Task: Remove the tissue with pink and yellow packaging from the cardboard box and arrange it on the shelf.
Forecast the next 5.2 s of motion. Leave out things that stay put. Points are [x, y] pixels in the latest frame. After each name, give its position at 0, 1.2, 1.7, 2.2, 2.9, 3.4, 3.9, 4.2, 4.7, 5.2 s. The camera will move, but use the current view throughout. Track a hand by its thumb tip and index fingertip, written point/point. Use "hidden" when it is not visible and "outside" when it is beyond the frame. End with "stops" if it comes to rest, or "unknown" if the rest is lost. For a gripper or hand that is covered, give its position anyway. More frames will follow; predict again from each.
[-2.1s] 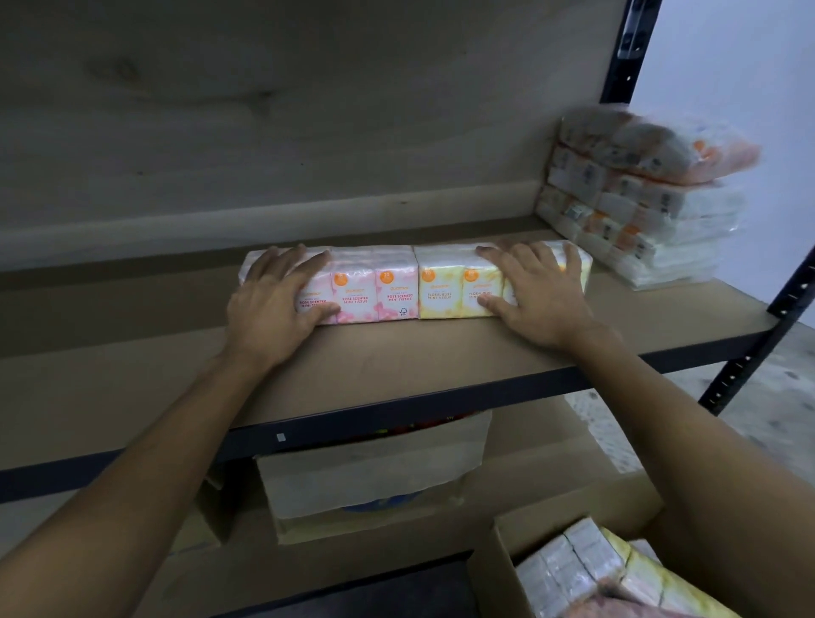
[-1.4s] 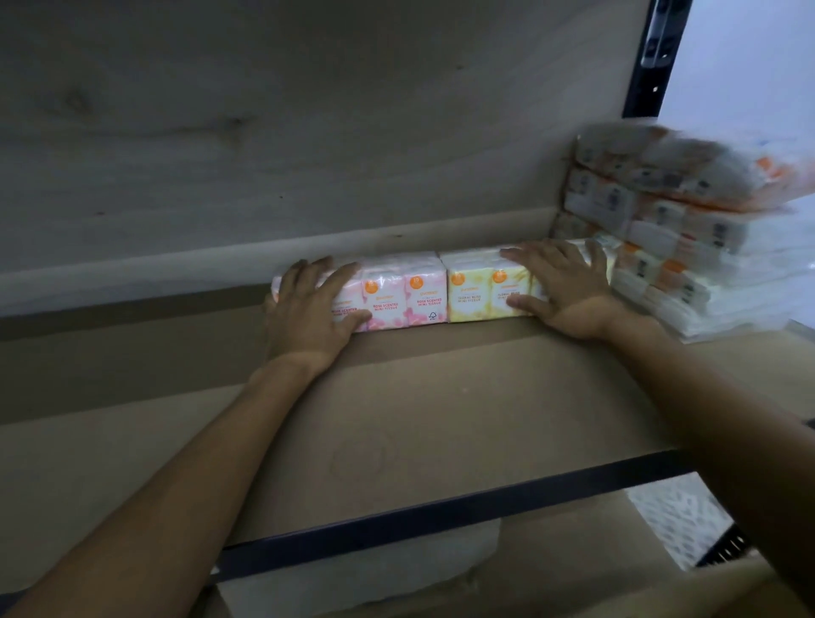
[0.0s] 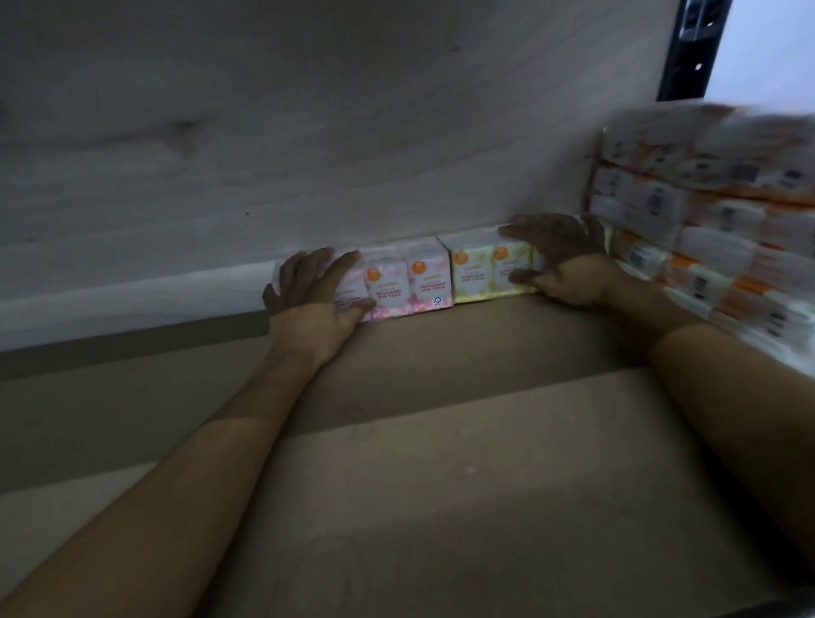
left hand: [370, 299]/[350, 252] [382, 374]/[364, 322] outside/[583, 524] outside outside outside outside outside outside unknown
right hand: [512, 275]/[504, 228] [529, 398]/[528, 352] outside/[695, 552] outside outside outside outside outside outside unknown

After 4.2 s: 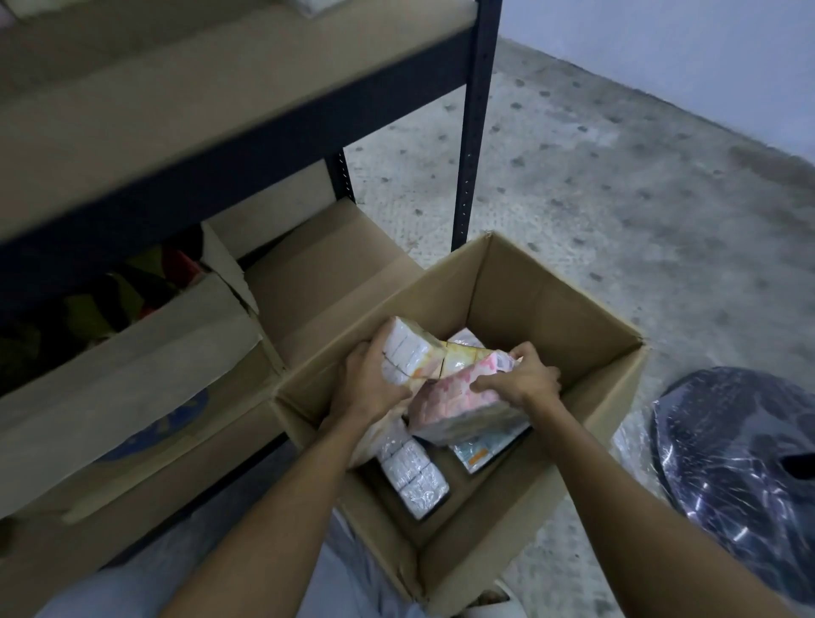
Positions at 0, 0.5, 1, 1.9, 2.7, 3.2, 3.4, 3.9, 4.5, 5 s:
yellow tissue multipack: [390, 382] [386, 350] [177, 240] outside outside outside outside outside outside outside
pink tissue multipack: [463, 398] [517, 356] hidden hidden outside outside outside outside outside hidden
left hand: [417, 389]/[387, 320] [416, 370]/[387, 247] unknown
right hand: [471, 383]/[506, 363] [497, 326]/[552, 275] [559, 23]/outside outside outside outside outside outside outside unknown

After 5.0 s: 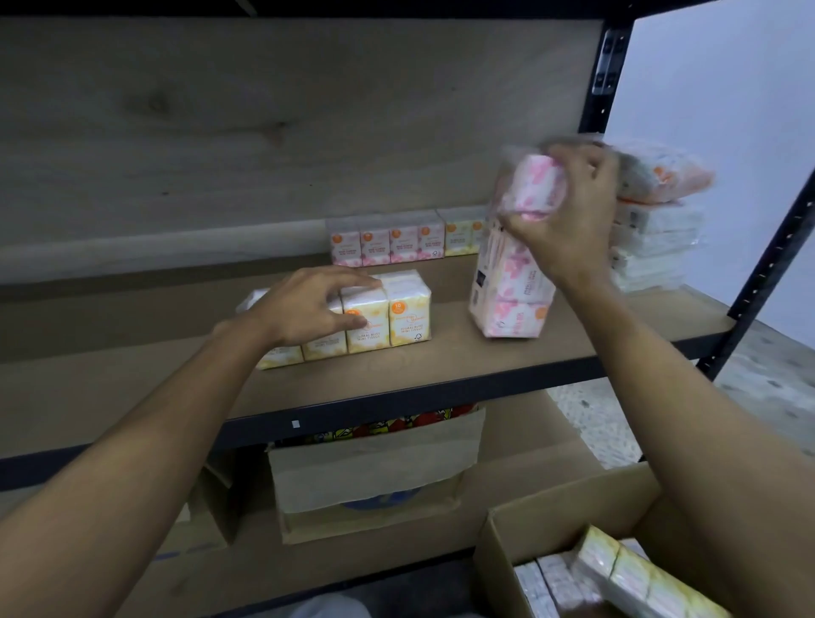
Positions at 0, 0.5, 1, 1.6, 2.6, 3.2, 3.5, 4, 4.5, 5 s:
yellow tissue multipack: [339, 319] [341, 317] [340, 317] [341, 315] [378, 283] [382, 266] [380, 263] [379, 262] [381, 260] [386, 254]
pink tissue multipack: [520, 246] [526, 273] [517, 299] [517, 303] [522, 264] [519, 252] [513, 247] [511, 246] [512, 245] [506, 248]
left hand: [368, 316]/[378, 274] [363, 313]/[370, 277] [363, 313]/[371, 276] [370, 317]/[375, 276] [410, 276]/[410, 245] [414, 261]/[414, 235] [412, 258]/[412, 231] [414, 258]/[412, 230] [414, 258]/[413, 230] [429, 273]/[426, 239]
right hand: [504, 215]/[547, 156] [493, 289]/[462, 263] [471, 337]/[434, 296] [471, 331]/[476, 273] [490, 289]/[491, 240] [486, 274]/[489, 228] [485, 268]/[484, 223] [483, 266]/[484, 222] [487, 263]/[488, 220] [481, 287]/[480, 251]

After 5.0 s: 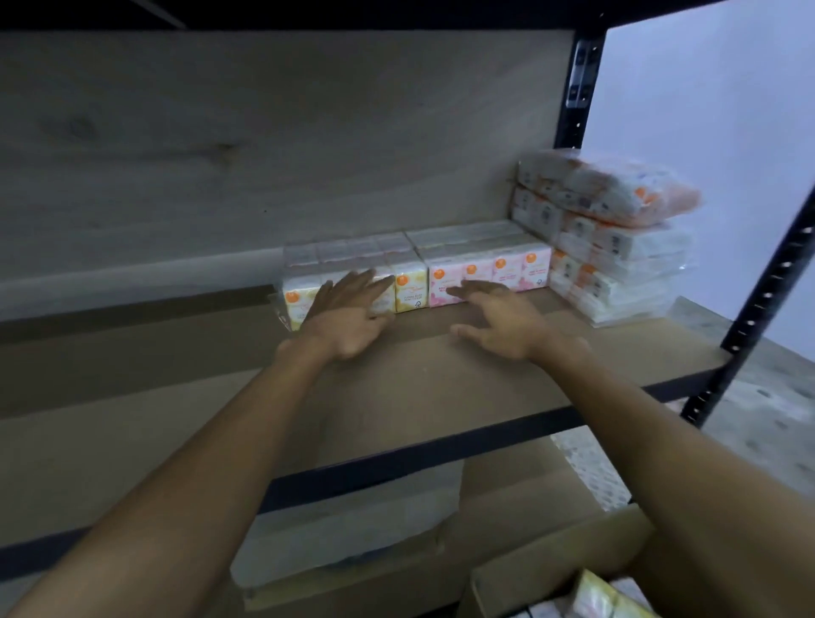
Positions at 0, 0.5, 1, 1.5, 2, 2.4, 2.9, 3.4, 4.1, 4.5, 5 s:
pink tissue multipack: outside outside outside outside outside outside outside outside [686, 614] [441, 429] [287, 370]
yellow tissue multipack: [609, 600] [609, 600] [609, 600] outside outside outside outside [686, 597] [798, 441] [649, 335] [517, 335]
left hand: [393, 311]/[390, 272] [515, 442]/[513, 381] [643, 617]/[648, 552] outside/[576, 589] outside/[555, 606] outside/[556, 612] outside/[576, 611] outside/[590, 579] [636, 544]/[617, 473] [372, 420]/[358, 332] [222, 409]/[197, 339]
right hand: [452, 324]/[450, 283] [545, 433]/[542, 391] [687, 614]/[688, 565] outside outside/[668, 614] outside outside/[711, 603] [756, 605]/[764, 575] outside outside [563, 332]/[590, 313]

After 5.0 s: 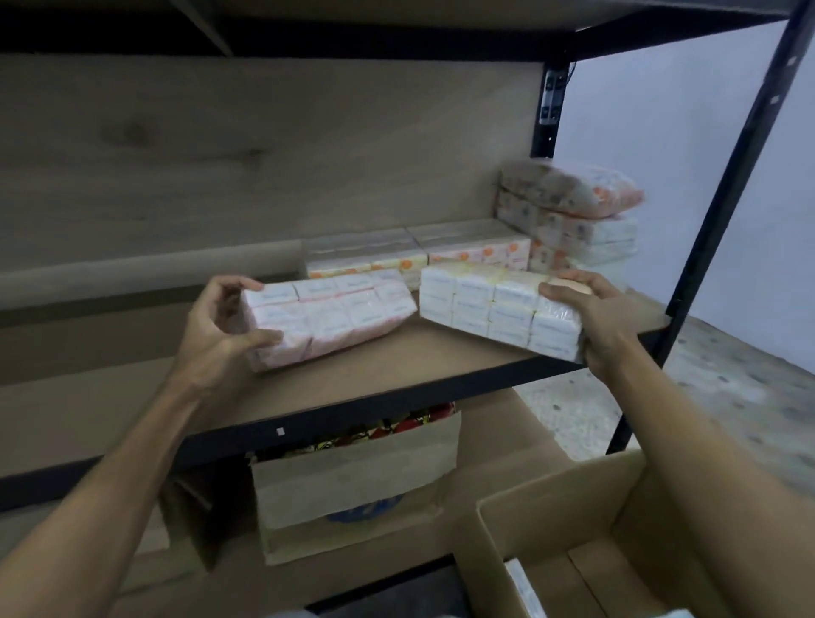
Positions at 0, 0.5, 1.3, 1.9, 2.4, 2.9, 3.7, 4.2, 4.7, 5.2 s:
pink tissue multipack: [329, 317] [323, 327] [320, 329] [318, 324] [307, 311] [240, 242] [297, 316] [283, 334] [291, 335] [297, 331]
yellow tissue multipack: [503, 308] [478, 300] [478, 314] [480, 315] [480, 309] [462, 280] [457, 314] stops
left hand: [285, 340]/[263, 290] [269, 367]/[286, 308] [270, 307]/[273, 324] [268, 307]/[250, 297] [254, 300]/[238, 289] [223, 182]/[166, 153] [347, 279]/[338, 230] [353, 313]/[347, 272] [278, 345]/[269, 301] [276, 349]/[282, 303]
right hand: [538, 288]/[557, 275] [511, 311]/[533, 258] [504, 337]/[551, 287] [523, 284]/[543, 288] [526, 289]/[541, 279] [505, 260]/[527, 239] [504, 334]/[524, 304] [489, 293]/[492, 281] [491, 323]/[515, 280] [463, 334]/[478, 279]

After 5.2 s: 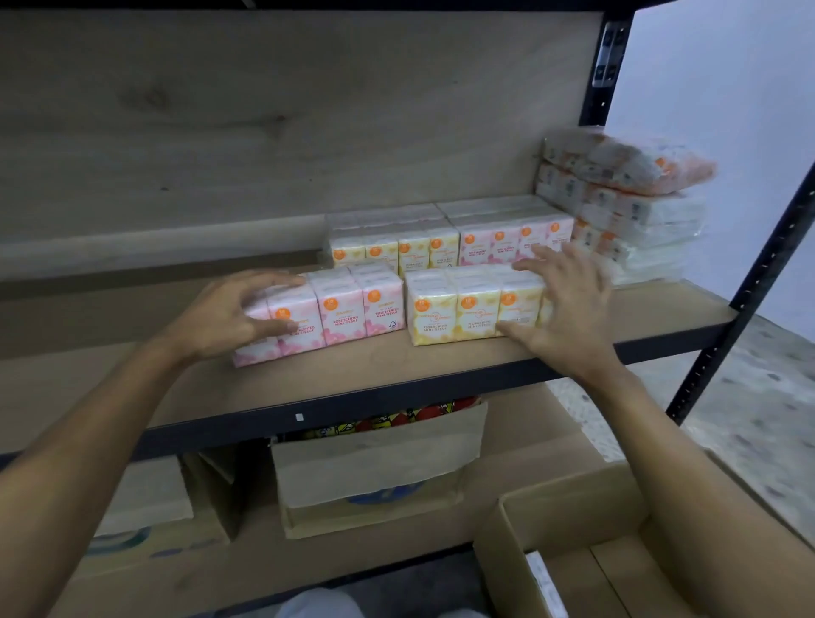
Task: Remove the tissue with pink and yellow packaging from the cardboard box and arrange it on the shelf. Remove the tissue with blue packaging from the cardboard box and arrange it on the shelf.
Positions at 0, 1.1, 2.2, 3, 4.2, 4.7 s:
pink tissue multipack: [318, 312] [372, 295] [383, 282] [387, 282] [380, 251] [380, 251]
yellow tissue multipack: [493, 302] [530, 272] [532, 259] [539, 257] [534, 267] [534, 267]
left hand: [296, 330]/[304, 282] [383, 296]/[380, 258] [407, 283]/[403, 247] [407, 276]/[402, 233] [638, 529]/[632, 476] [606, 560]/[586, 525]
right hand: [498, 322]/[518, 262] [517, 292]/[519, 247] [519, 278]/[523, 234] [527, 272]/[530, 223] [666, 527]/[671, 487] [679, 574]/[690, 561]

